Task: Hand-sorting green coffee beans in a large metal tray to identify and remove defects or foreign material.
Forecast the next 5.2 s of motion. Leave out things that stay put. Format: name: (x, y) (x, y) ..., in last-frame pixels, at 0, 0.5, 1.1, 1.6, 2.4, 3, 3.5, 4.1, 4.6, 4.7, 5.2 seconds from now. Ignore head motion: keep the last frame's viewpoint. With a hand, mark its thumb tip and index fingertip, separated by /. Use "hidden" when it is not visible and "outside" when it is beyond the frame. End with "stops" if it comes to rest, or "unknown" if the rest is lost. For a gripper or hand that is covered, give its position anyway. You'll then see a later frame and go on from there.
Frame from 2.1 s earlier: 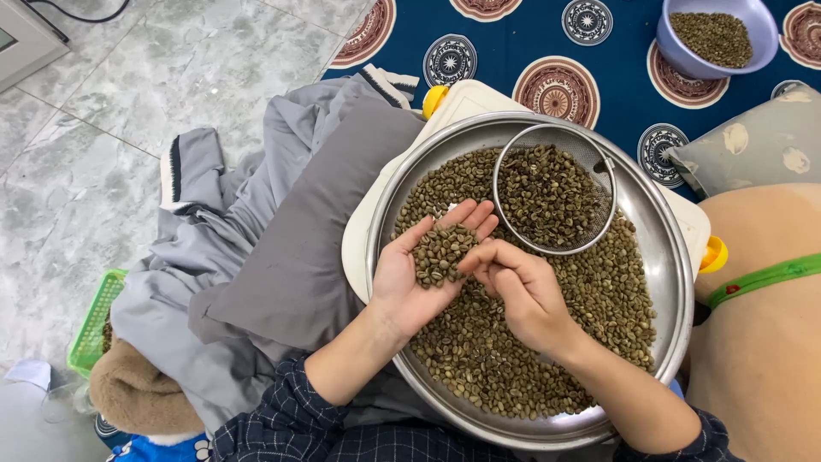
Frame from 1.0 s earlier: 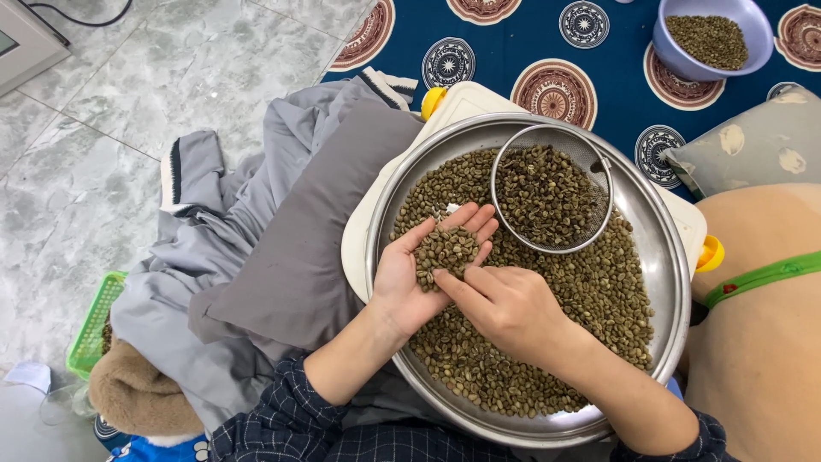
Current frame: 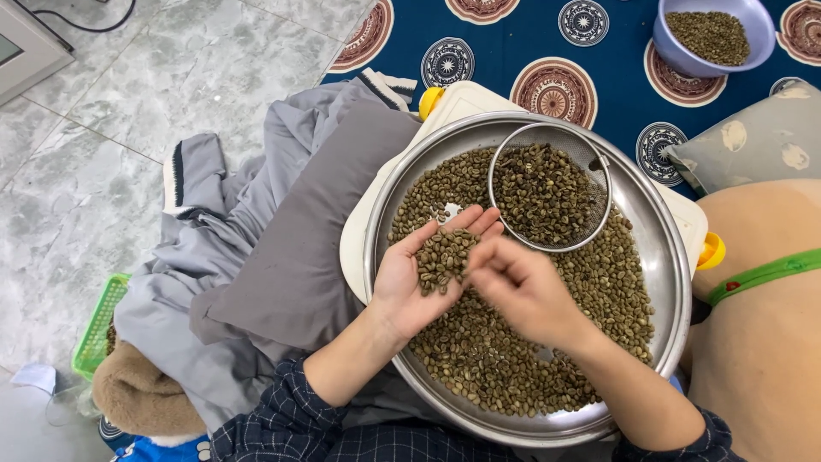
left hand: (433, 220)/(478, 205) (433, 220)/(476, 202) (436, 223)/(481, 210) (438, 222)/(481, 207) (439, 228)/(483, 218) (436, 223)/(480, 208) (424, 217)/(465, 199) (418, 217)/(459, 198) (421, 217)/(463, 199) stops
right hand: (476, 274)/(464, 268) (466, 273)/(454, 262) (461, 281)/(440, 266) (498, 254)/(482, 252) (450, 284)/(442, 273) (467, 261)/(457, 251) (480, 270)/(451, 262) (457, 280)/(449, 270) (482, 260)/(469, 262) (495, 246)/(486, 249) (460, 265)/(454, 251)

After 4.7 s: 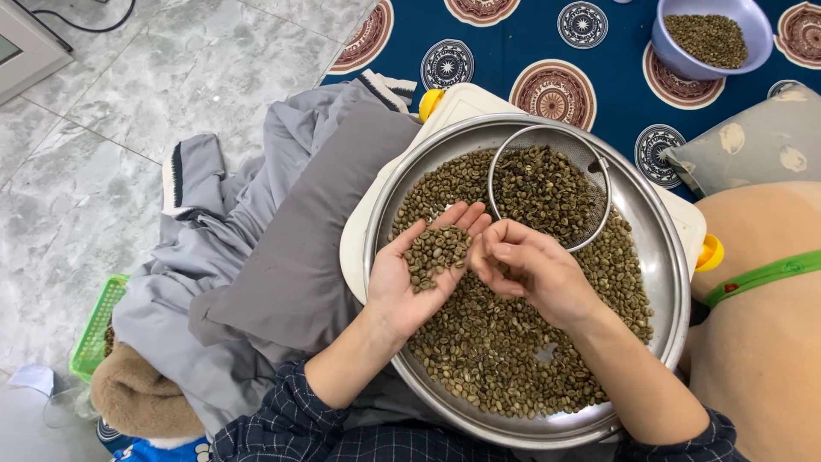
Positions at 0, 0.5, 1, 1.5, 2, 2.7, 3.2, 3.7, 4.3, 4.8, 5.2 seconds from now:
handful of green coffee beans: (436, 255) (433, 258) (437, 268) (443, 274) (448, 279) (445, 278) (447, 272) (440, 274) (449, 266) (438, 268) (438, 271)
left hand: (421, 217)/(462, 200) (425, 220)/(465, 202) (441, 233)/(479, 222) (447, 241)/(485, 228) (463, 237)/(485, 238) (453, 236)/(491, 231) (442, 236)/(479, 227) (445, 237)/(483, 226) (438, 237)/(474, 228) (437, 232)/(473, 217) (439, 235)/(476, 222)
right hand: (495, 246)/(486, 249) (461, 265)/(454, 251) (461, 270)/(454, 250) (470, 259)/(461, 245) (468, 256)/(466, 243) (459, 260)/(472, 258) (489, 253)/(463, 252) (461, 268)/(457, 260) (505, 224)/(491, 239) (462, 277)/(457, 241) (459, 269)/(452, 263)

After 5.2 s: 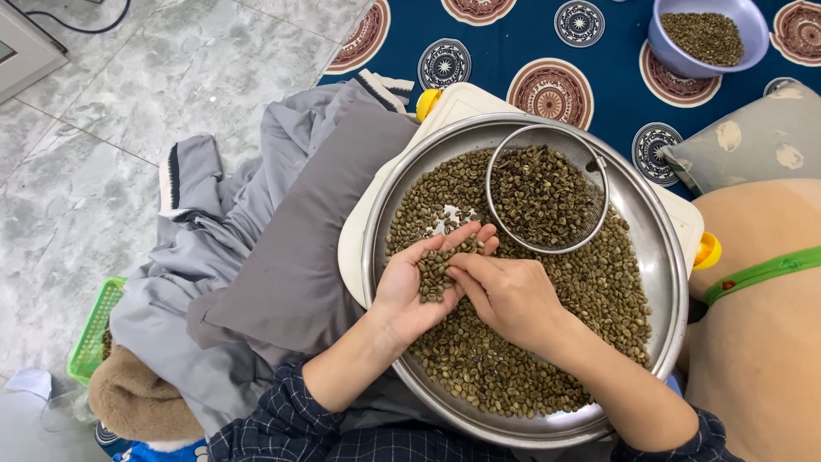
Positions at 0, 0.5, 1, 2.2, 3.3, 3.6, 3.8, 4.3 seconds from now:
right hand: (459, 269)/(451, 263) (502, 239)/(488, 242) (462, 271)/(452, 252) (511, 237)/(500, 244) (456, 268)/(453, 261) (455, 270)/(457, 265) (460, 273)/(455, 269) (492, 224)/(482, 249)

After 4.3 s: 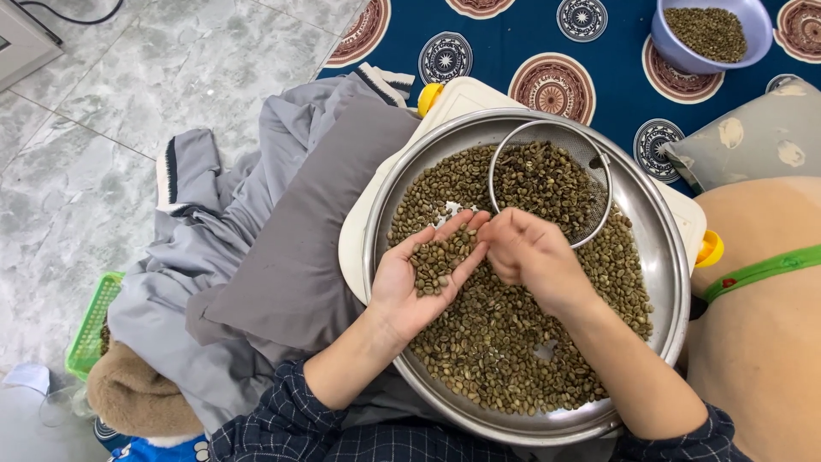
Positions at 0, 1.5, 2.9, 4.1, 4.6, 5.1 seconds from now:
right hand: (493, 222)/(482, 246) (479, 256)/(481, 271) (468, 253)/(459, 241) (494, 239)/(487, 236) (480, 253)/(466, 239) (534, 225)/(540, 248)

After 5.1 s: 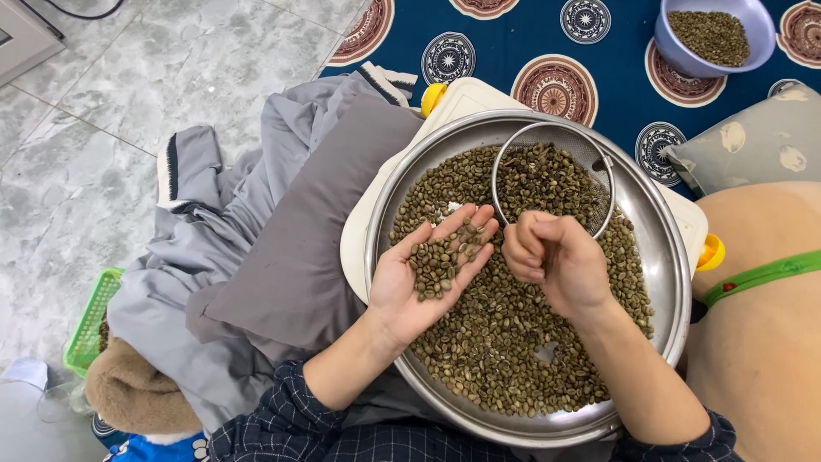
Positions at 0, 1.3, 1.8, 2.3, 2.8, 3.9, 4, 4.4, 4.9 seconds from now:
left hand: (426, 221)/(471, 202) (428, 221)/(472, 206) (427, 219)/(469, 203) (424, 220)/(469, 206) (426, 221)/(471, 205) (427, 223)/(474, 208) (429, 222)/(475, 210) (435, 225)/(479, 218) (438, 231)/(483, 223)
right hand: (537, 225)/(543, 249) (488, 247)/(477, 242) (513, 218)/(488, 240) (496, 249)/(467, 232) (528, 226)/(524, 231) (471, 266)/(454, 258) (472, 267)/(452, 256) (469, 273)/(455, 257) (467, 271)/(461, 263)

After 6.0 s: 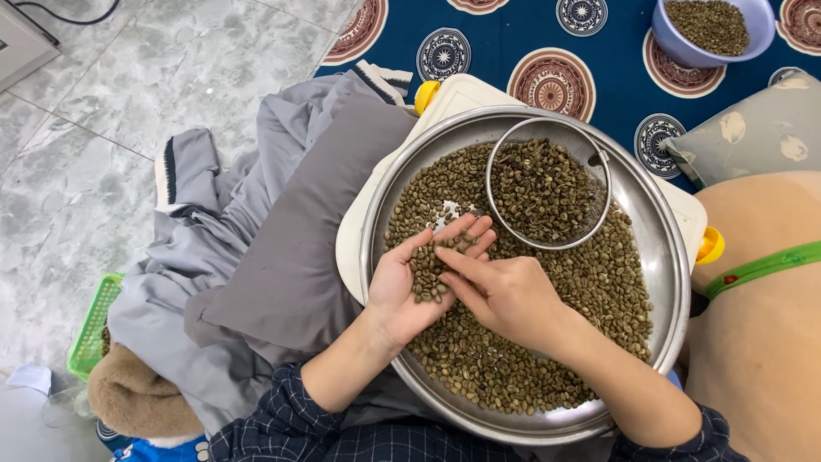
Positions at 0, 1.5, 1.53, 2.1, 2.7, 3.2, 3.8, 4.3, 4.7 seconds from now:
right hand: (453, 276)/(443, 253) (505, 245)/(482, 244) (508, 240)/(489, 249) (456, 280)/(439, 260) (479, 257)/(470, 272) (456, 278)/(445, 266) (453, 278)/(440, 268) (495, 222)/(474, 227) (530, 236)/(523, 252)

